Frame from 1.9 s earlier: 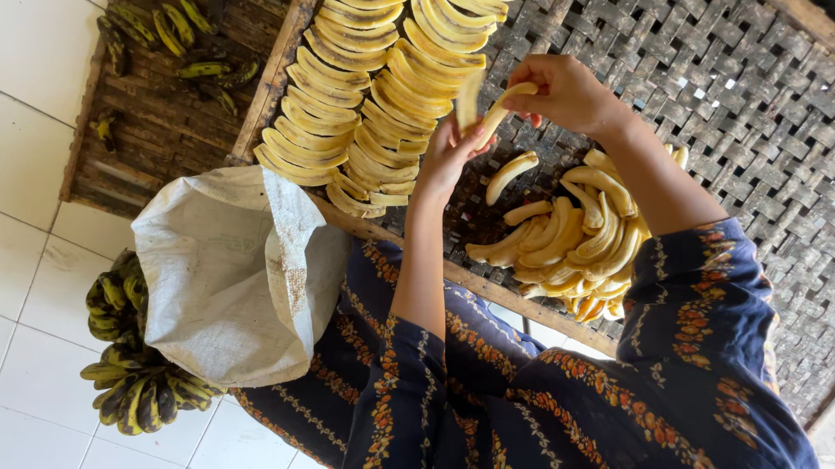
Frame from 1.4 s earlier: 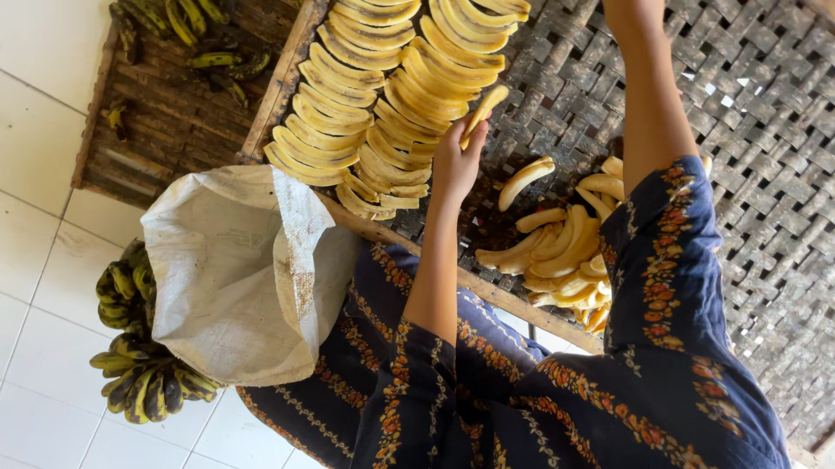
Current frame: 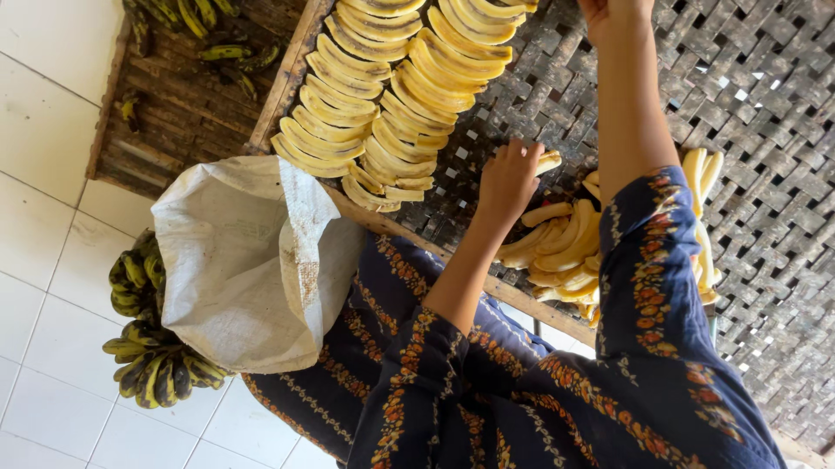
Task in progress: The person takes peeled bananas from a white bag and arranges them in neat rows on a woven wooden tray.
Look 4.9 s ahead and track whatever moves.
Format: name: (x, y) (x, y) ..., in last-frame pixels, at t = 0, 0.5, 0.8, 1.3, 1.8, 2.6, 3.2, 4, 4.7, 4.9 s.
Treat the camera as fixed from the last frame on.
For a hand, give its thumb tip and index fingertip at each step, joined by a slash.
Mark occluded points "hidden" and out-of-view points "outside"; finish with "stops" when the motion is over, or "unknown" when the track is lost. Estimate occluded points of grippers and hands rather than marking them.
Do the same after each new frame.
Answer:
peeled banana piece: (547, 163) (501, 139) (489, 129) (481, 165) (481, 158) (495, 164) (580, 7) outside stops
peeled banana slice: hidden hidden (485, 109) (583, 9) hidden hidden hidden hidden hidden hidden
short peeled banana slice: hidden hidden hidden hidden hidden hidden hidden hidden (526, 172) (529, 199)
long peeled banana slice: hidden hidden hidden hidden hidden hidden hidden hidden (591, 199) (564, 209)
left hand: (536, 177)/(535, 151) (498, 133)/(491, 128) (487, 126)/(481, 118) (476, 120)/(474, 119) (464, 120)/(482, 110) (471, 111)/(476, 79) (491, 122)/(485, 98) (533, 221)/(531, 201) (534, 184)/(530, 179) (543, 182)/(544, 181)

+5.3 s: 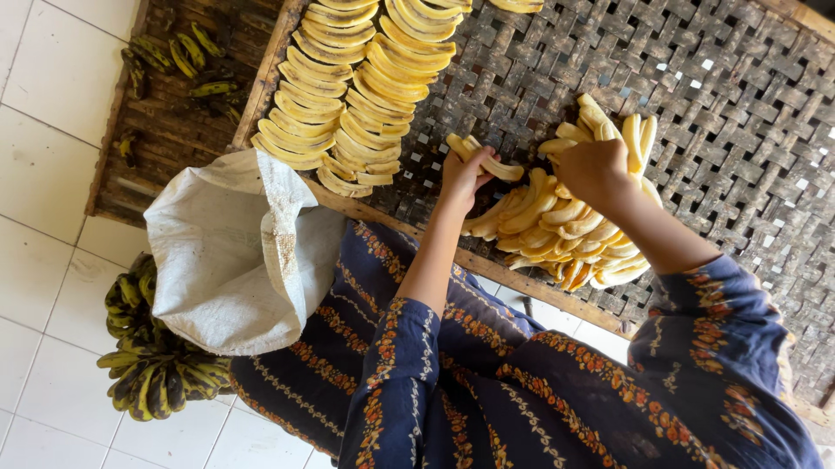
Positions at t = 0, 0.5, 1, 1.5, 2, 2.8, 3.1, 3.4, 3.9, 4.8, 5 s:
short peeled banana slice: (459, 146) (436, 146) (421, 144) (423, 138) (439, 127) (435, 121) (435, 127) (419, 136) (352, 172) hidden hidden
short peeled banana slice: hidden hidden hidden hidden hidden hidden (443, 114) (462, 117) (385, 191) (410, 206) (417, 207)
long peeled banana slice: (494, 165) (479, 155) (459, 143) (462, 135) (478, 27) (498, 33) stops
peeled banana slice: hidden (540, 124) (506, 19) stops
left hand: (488, 148)/(484, 149) (462, 140)/(458, 140) (442, 133)/(437, 131) (436, 128)/(436, 124) (435, 124)/(441, 115) (441, 126)/(442, 118) (450, 129)/(446, 131) (434, 126)/(432, 129) (335, 151)/(344, 148) (410, 205)/(401, 191) (395, 201)/(394, 198)
right hand: (564, 171)/(569, 171) (539, 139)/(547, 135) (511, 20)/(511, 22) (484, 92)/(474, 58) (494, 46)/(488, 19) (446, 134)/(441, 118) (453, 130)/(453, 125) (472, 129)/(471, 137) (399, 197)/(401, 187) (417, 206)/(425, 204) (423, 207)/(432, 207)

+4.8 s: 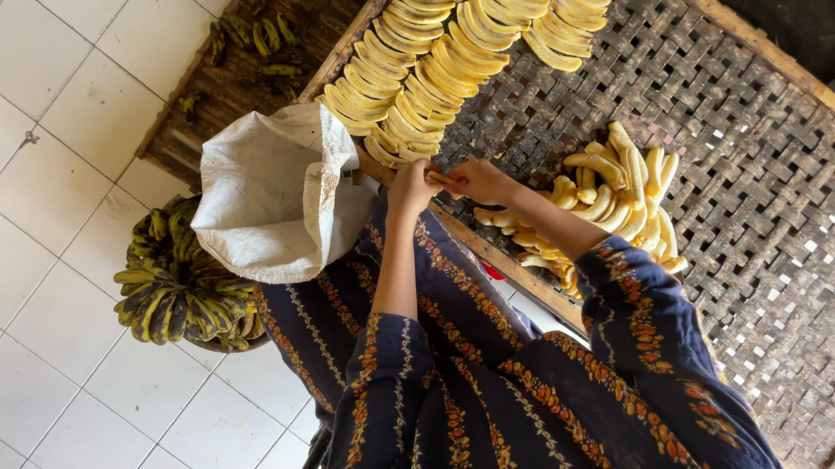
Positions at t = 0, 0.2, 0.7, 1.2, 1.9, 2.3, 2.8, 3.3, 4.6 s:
short peeled banana slice: (441, 177) (446, 183) (448, 180) (443, 198) (447, 207) stops
peeled banana piece: hidden hidden hidden hidden hidden hidden hidden (504, 162) (464, 179)
left hand: (438, 185)/(432, 171) (425, 181)/(425, 178) (426, 180)/(428, 182) (423, 180)/(422, 187) (421, 181)/(423, 186) (456, 175)/(458, 166) (501, 162)/(504, 157) (482, 165)/(488, 159) (455, 163)/(465, 156)
right hand: (445, 186)/(452, 188) (449, 192)/(457, 195) (451, 182)/(450, 193) (450, 193)/(452, 188) (460, 202)/(458, 191) (503, 229)/(505, 207) (548, 216)/(536, 193) (506, 164)/(512, 158) (546, 69)/(540, 72)

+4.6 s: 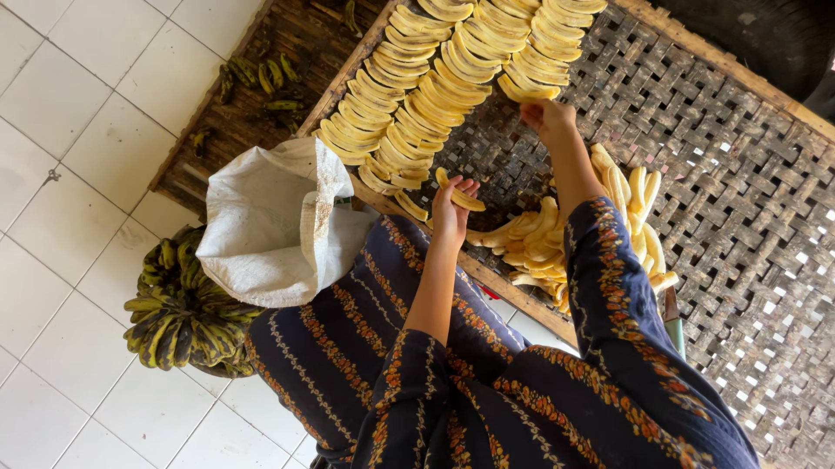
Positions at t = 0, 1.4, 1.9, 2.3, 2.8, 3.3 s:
peeled banana piece: (461, 197) (507, 102) stops
peeled banana piece: hidden (551, 184) (511, 166) (481, 152) (459, 163) (480, 140)
left hand: (450, 181)/(460, 175) (523, 178)/(527, 176) (503, 165)/(506, 164) (475, 149)/(478, 149) (452, 141)/(456, 142) (472, 120)/(477, 136)
right hand: (534, 91)/(529, 95) (566, 193)/(563, 178) (508, 157)/(508, 158) (488, 122)/(496, 124) (501, 114)/(503, 106) (502, 132)/(501, 133)

